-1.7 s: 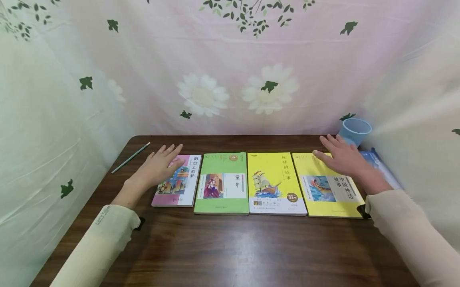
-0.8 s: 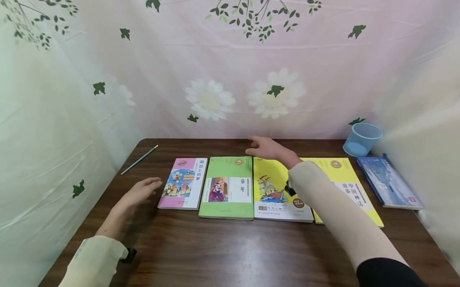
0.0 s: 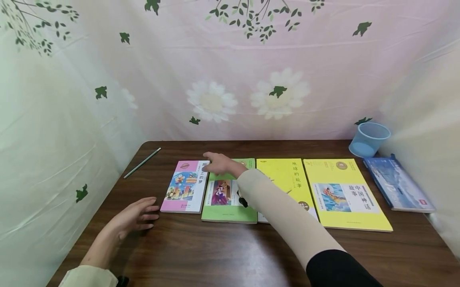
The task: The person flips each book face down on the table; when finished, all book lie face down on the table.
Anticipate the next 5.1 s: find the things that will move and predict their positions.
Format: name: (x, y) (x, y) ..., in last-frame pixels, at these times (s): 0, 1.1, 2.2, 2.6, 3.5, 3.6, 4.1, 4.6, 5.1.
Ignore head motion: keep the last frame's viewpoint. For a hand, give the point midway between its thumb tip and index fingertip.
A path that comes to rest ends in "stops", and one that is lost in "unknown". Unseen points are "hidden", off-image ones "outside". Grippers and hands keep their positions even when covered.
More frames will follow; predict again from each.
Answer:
left hand: (155, 201) (155, 204) (152, 203) (167, 199) (167, 197) (166, 196) (159, 190) (161, 187) (167, 187)
right hand: (205, 162) (204, 166) (203, 167) (204, 167) (204, 166) (204, 166) (205, 165) (193, 160) (185, 157)

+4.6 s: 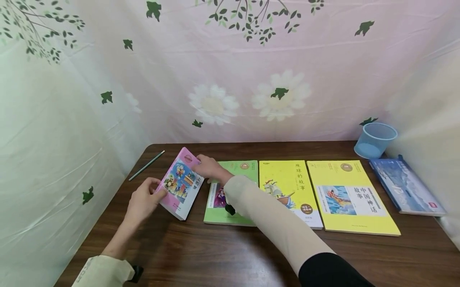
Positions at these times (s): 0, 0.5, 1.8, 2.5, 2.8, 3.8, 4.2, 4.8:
small pink book: (181, 183) (184, 184) (193, 186) (192, 187) (190, 186) (185, 184) stops
left hand: (163, 189) (169, 189) (191, 194) (190, 188) (183, 191) (172, 194) (169, 190) (168, 190)
right hand: (196, 162) (188, 159) (201, 158) (203, 162) (201, 162) (202, 159) stops

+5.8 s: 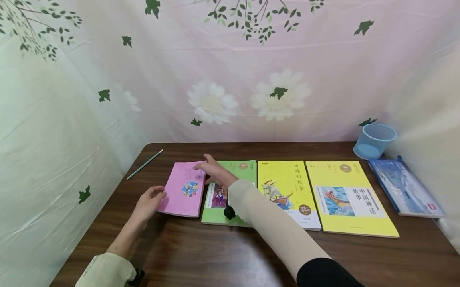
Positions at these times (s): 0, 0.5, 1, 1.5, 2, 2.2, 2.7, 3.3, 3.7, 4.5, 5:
left hand: (165, 192) (166, 193) (166, 193) (167, 194) (156, 200) (156, 205) (158, 202) (159, 202) (156, 198) (200, 212) (196, 211)
right hand: (201, 161) (201, 161) (201, 161) (202, 160) (205, 162) (205, 163) (206, 164) (207, 163) (217, 160) (250, 164) (250, 165)

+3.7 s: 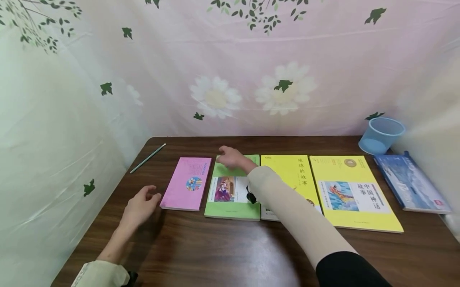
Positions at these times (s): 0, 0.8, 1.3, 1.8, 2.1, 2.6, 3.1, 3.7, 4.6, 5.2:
left hand: (159, 192) (203, 207) (199, 206) (197, 207) (198, 208) (197, 209) (204, 208) (213, 200) (212, 197) (209, 190)
right hand: (220, 155) (253, 159) (253, 159) (253, 159) (253, 160) (253, 160) (253, 160) (254, 158) (242, 152) (225, 150)

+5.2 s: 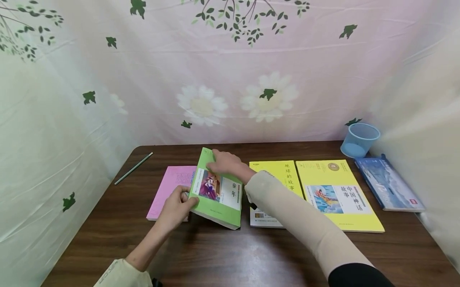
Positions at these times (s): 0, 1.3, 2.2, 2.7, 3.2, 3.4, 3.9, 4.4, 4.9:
green book: (217, 189) (218, 187) (225, 190) (224, 190) (225, 179) (224, 178) (223, 176) (220, 178) (220, 184)
left hand: (197, 197) (207, 188) (227, 190) (234, 190) (215, 189) (210, 190) (203, 192) (198, 192) (196, 195)
right hand: (212, 157) (209, 146) (225, 139) (228, 138) (239, 140) (243, 140) (245, 139) (242, 143) (244, 153)

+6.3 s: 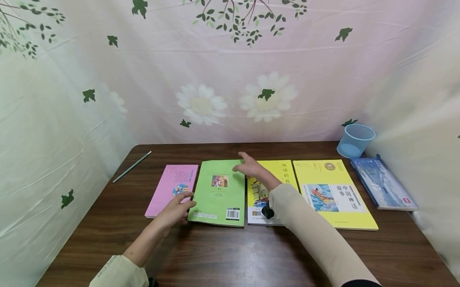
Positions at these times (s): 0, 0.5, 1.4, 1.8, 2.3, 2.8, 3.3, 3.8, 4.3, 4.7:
left hand: (196, 200) (196, 199) (195, 199) (190, 198) (193, 213) (192, 214) (191, 214) (191, 215) (191, 215) (199, 218)
right hand: (239, 160) (239, 160) (238, 159) (239, 159) (239, 160) (239, 161) (239, 161) (239, 162) (241, 160) (253, 158)

